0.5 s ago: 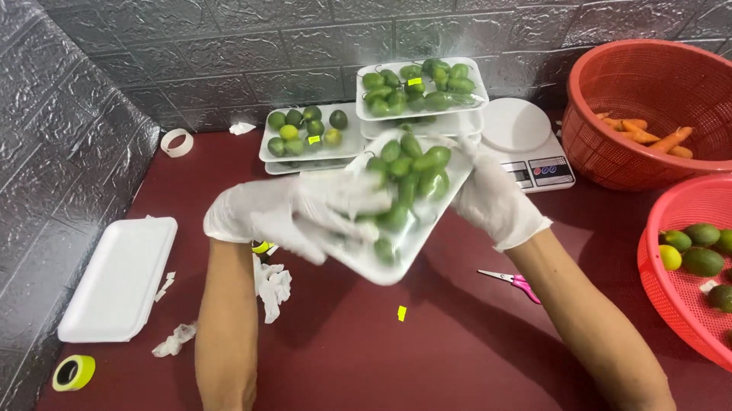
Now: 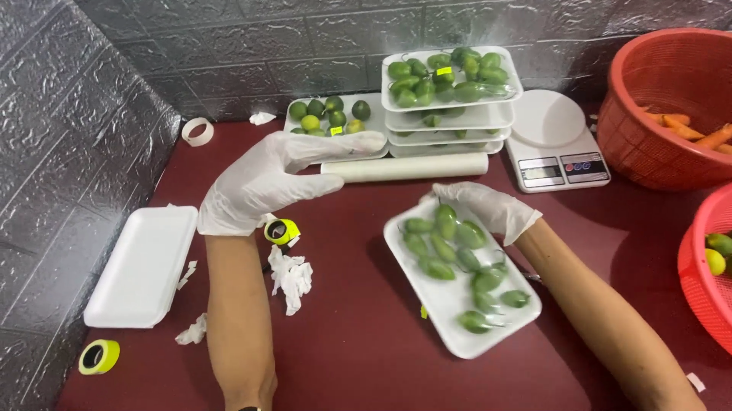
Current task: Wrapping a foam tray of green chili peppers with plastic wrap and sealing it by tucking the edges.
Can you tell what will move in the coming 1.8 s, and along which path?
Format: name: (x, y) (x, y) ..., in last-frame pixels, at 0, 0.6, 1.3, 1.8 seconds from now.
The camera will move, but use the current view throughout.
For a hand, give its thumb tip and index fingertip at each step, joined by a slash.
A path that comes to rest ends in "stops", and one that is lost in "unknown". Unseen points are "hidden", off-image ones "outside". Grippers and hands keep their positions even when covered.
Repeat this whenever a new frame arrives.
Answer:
foam tray of green chili peppers: (461, 274) (469, 304) (444, 262) (448, 263)
pink-handled scissors: (547, 266) (547, 266) (547, 266) (543, 283)
left hand: (364, 186)/(376, 140) (319, 198)/(345, 146) (295, 186)/(315, 147) (289, 236)/(296, 209)
right hand: (424, 190)/(418, 204) (414, 269)/(416, 220) (451, 312)/(437, 269) (554, 289)/(539, 265)

